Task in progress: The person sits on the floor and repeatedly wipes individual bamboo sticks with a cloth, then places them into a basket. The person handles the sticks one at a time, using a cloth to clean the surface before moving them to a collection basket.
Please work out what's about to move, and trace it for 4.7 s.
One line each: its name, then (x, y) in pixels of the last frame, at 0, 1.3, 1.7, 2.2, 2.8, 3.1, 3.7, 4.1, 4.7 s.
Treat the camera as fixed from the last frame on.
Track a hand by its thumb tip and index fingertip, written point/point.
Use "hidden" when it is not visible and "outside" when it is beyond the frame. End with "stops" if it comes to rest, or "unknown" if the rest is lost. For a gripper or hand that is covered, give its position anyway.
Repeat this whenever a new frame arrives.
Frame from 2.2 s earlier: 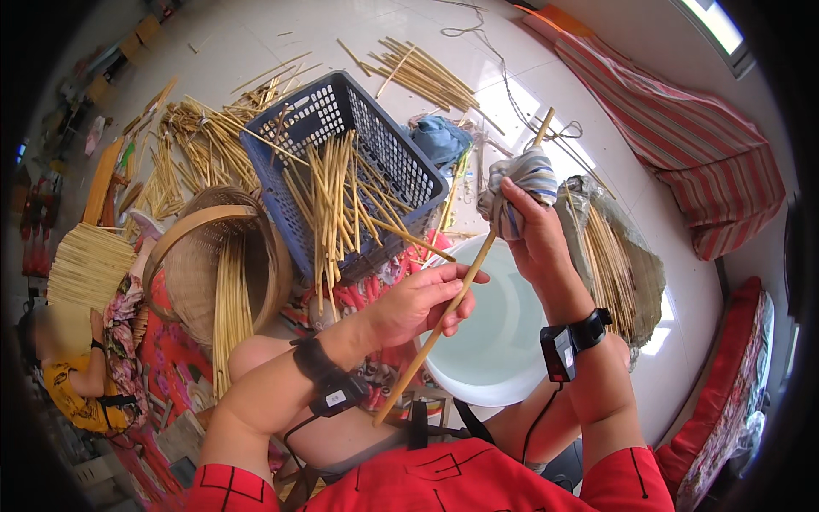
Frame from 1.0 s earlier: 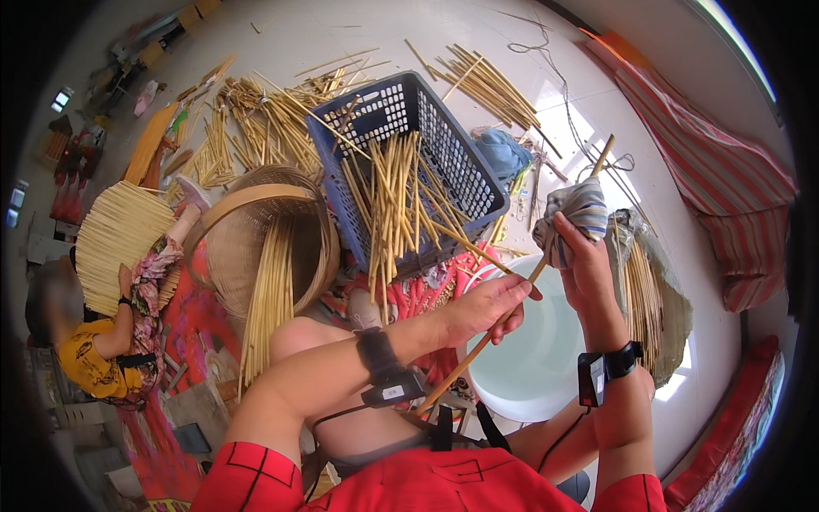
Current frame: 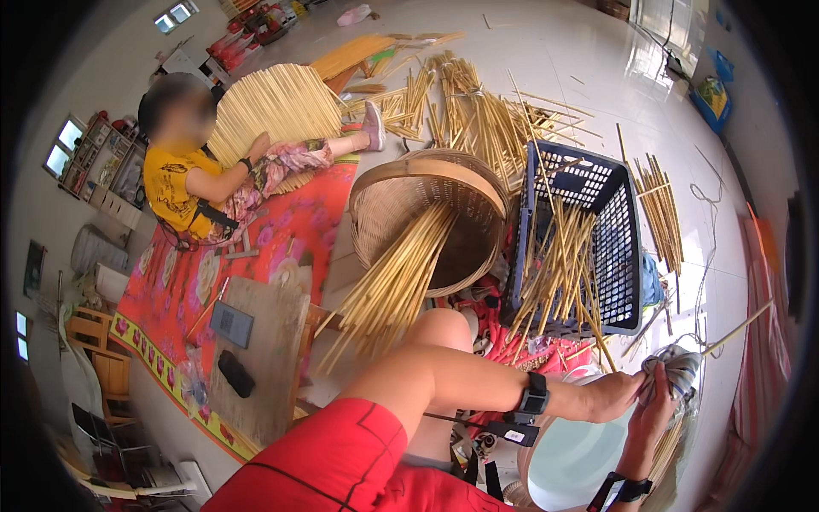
striped cloth: (673, 371) (731, 402) (737, 420) (731, 408) (711, 386) (725, 394) (684, 373) (731, 396) (713, 382)
bamboo stick: (659, 372) (661, 398) (652, 374) (651, 367) (665, 378) (662, 391) (679, 373) (673, 405) (671, 393)
left hand: (635, 394)/(635, 386) (634, 401)/(624, 394) (629, 373)/(621, 364) (630, 370)/(621, 362) (636, 381)/(627, 372) (640, 398)/(631, 391) (654, 390)/(643, 403) (641, 410)/(627, 420) (650, 408)/(633, 421)
right hand: (662, 369)/(669, 359) (732, 392)/(733, 385) (735, 401)/(735, 398) (734, 397)/(737, 382) (714, 387)/(715, 372) (726, 384)/(725, 371) (683, 374)/(673, 362) (724, 387)/(727, 373) (718, 385)/(716, 374)

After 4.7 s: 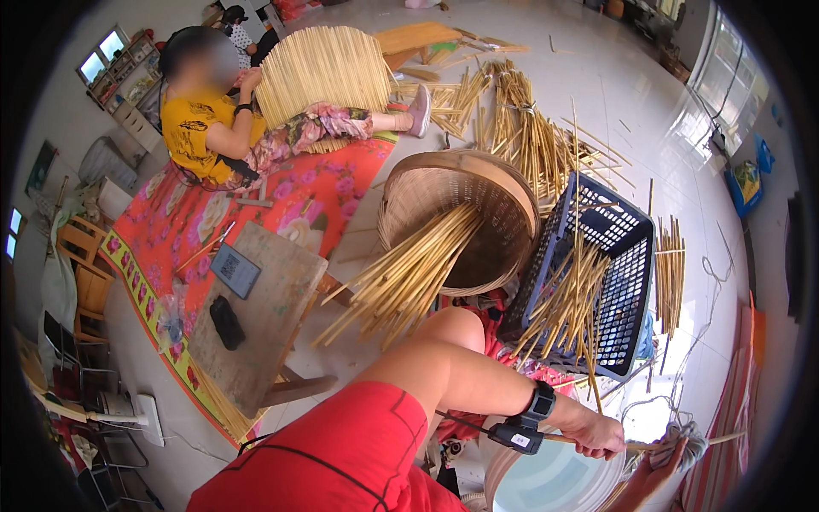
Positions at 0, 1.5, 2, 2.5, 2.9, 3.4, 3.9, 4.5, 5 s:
striped cloth: (681, 448) (656, 430) (688, 457) (674, 441) (666, 436) (671, 438) (676, 440) (652, 428) (694, 479)
bamboo stick: (644, 447) (656, 430) (643, 446) (640, 437) (652, 438) (650, 437) (641, 445) (652, 427) (637, 473)
left hand: (623, 455)/(605, 462) (622, 440)/(608, 449) (621, 447)/(613, 439) (619, 441)/(610, 435) (625, 445)/(609, 454) (623, 448)/(606, 456) (614, 450)/(599, 457) (614, 434)/(594, 447) (586, 459)/(563, 458)
right hand: (685, 452)/(686, 441) (656, 434)/(652, 418) (692, 450)/(692, 441) (669, 444)/(677, 432) (669, 438)/(668, 425) (673, 444)/(671, 430) (679, 436)/(677, 427) (648, 422)/(650, 413) (703, 468)/(701, 462)

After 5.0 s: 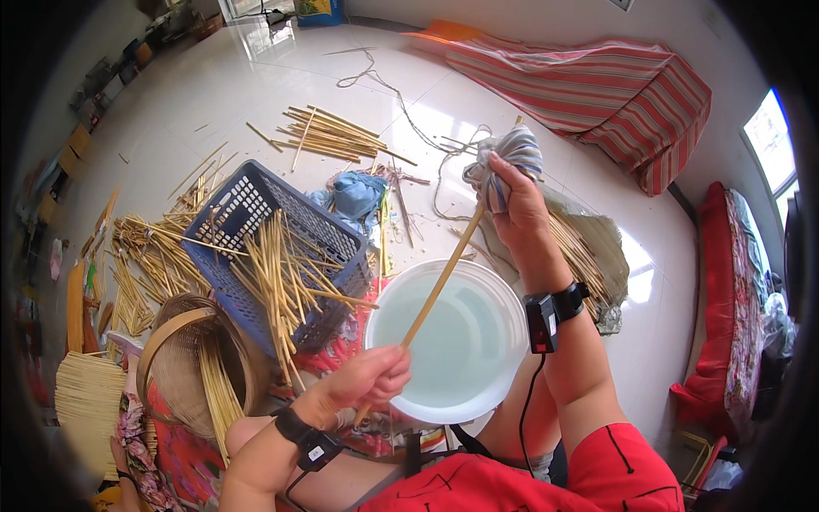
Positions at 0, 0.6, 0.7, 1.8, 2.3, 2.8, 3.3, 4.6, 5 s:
striped cloth: (507, 164) (540, 169) (506, 178) (356, 319) (358, 337) (367, 319) (365, 309) (398, 261) (396, 261)
bamboo stick: (445, 274) (427, 255) (417, 251) (344, 317) (290, 309) (279, 266) (281, 256) (276, 285) hidden
left hand: (398, 346)/(387, 375) (383, 338)/(376, 368) (378, 331)/(374, 362) (308, 259)/(326, 259) (231, 252)/(241, 259) (229, 252)/(246, 249) (302, 263)/(318, 270) (286, 273)/(293, 273) (266, 274)/(258, 263)
right hand: (493, 152)/(488, 152) (545, 151)/(533, 153) (513, 161)/(498, 164) (350, 343)/(343, 321) (360, 373)/(345, 344) (372, 350)/(362, 330) (367, 343)/(355, 317) (391, 274)/(387, 263) (392, 269)/(390, 265)

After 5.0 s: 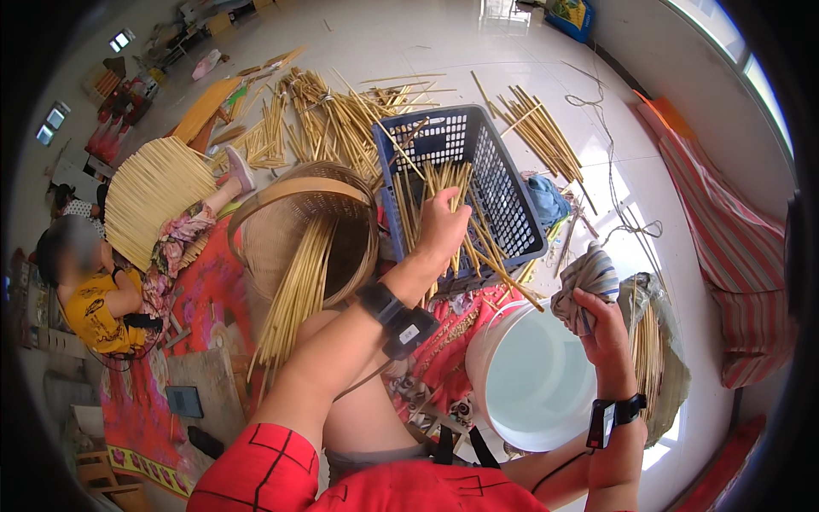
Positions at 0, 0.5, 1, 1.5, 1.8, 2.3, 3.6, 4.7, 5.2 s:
striped cloth: (586, 287) (598, 282) (595, 282) (591, 283) (589, 284) (588, 284) (573, 284) (654, 271) (649, 270)
bamboo stick: hidden hidden hidden (280, 312) (285, 322) (319, 354) (576, 266) (602, 311) (600, 312)
left hand: (468, 211)/(461, 196) (326, 242)/(329, 246) (287, 299)/(274, 310) (286, 298)/(280, 307) (292, 288)/(297, 297) (306, 337)/(334, 357) (539, 313)/(543, 330) (537, 364)/(519, 378) (531, 371)/(512, 383)
right hand: (581, 291)/(577, 286) (593, 285)/(585, 278) (591, 283)/(583, 279) (586, 284)/(578, 280) (582, 284)/(574, 283) (578, 282)/(571, 281) (560, 294)/(553, 278) (647, 261)/(646, 258) (643, 259)/(640, 256)

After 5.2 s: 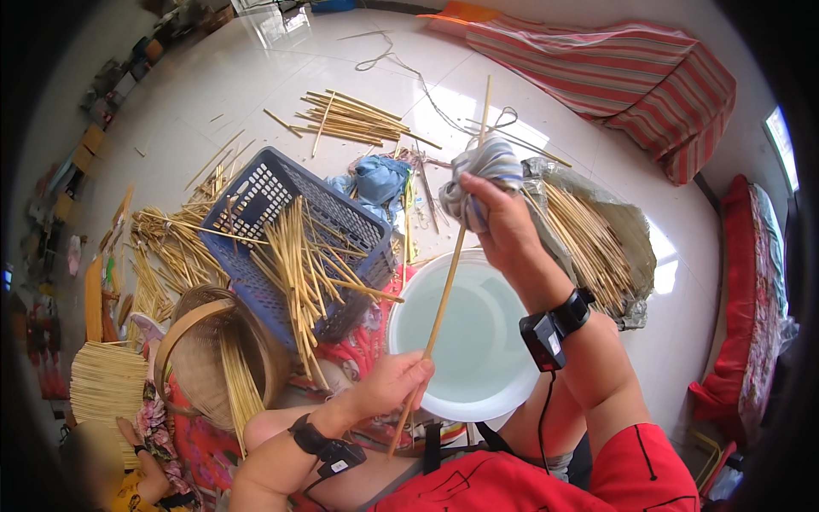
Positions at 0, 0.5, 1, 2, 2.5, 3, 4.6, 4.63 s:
striped cloth: (481, 182) (454, 201) (504, 165) (498, 170) (420, 235) (545, 152) (499, 174) (495, 176)
bamboo stick: (453, 266) (439, 268) (462, 293) (451, 292) (412, 250) (461, 251) (463, 227) (461, 226)
left hand: (429, 364)/(423, 384) (429, 357)/(427, 372) (429, 395)/(427, 411) (422, 380)/(424, 391) (410, 322)/(411, 324) (393, 328)/(396, 344) (392, 335)/(401, 354) (393, 333)/(403, 352)
right hand: (464, 179)/(462, 176) (439, 207)/(440, 197) (492, 153)/(489, 155) (485, 158)/(480, 158) (402, 248)/(403, 236) (528, 138)/(525, 135) (484, 164)/(480, 164) (480, 166)/(477, 166)

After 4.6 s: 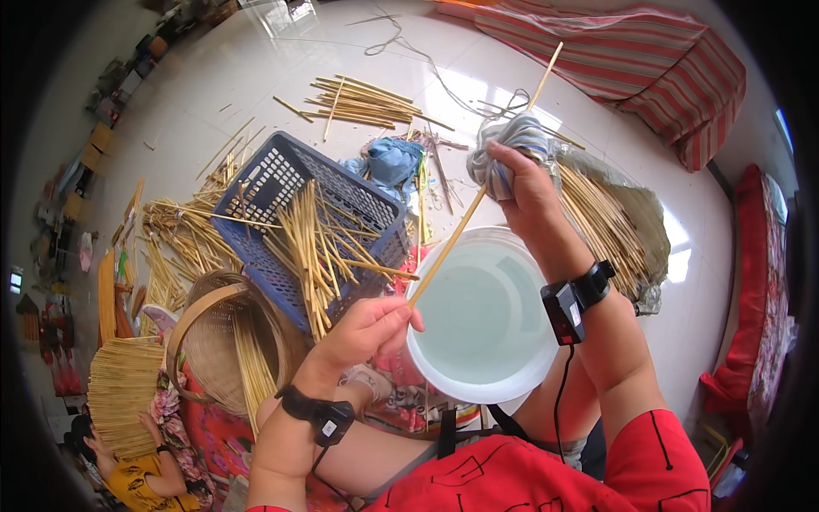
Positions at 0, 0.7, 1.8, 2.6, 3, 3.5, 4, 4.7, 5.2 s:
striped cloth: (508, 152) (433, 219) (427, 226) (469, 175) (497, 156) (442, 210) (544, 130) (446, 210) (427, 233)
bamboo stick: (475, 202) (435, 192) (427, 186) (462, 192) (480, 202) (439, 217) (465, 242) (435, 233) (427, 233)
left hand: (408, 312)/(417, 331) (422, 288)/(432, 300) (396, 279)/(430, 313) (422, 329)/(422, 349) (431, 356)/(450, 360) (412, 284)/(421, 279) (410, 310)/(417, 329) (412, 303)/(423, 320) (408, 286)/(410, 308)
right hand: (493, 142)/(489, 143) (415, 228)/(415, 223) (415, 227)/(408, 219) (453, 171)/(450, 166) (480, 149)/(478, 149) (419, 218)/(426, 210) (537, 111)/(532, 114) (426, 216)/(427, 207) (406, 249)/(406, 238)

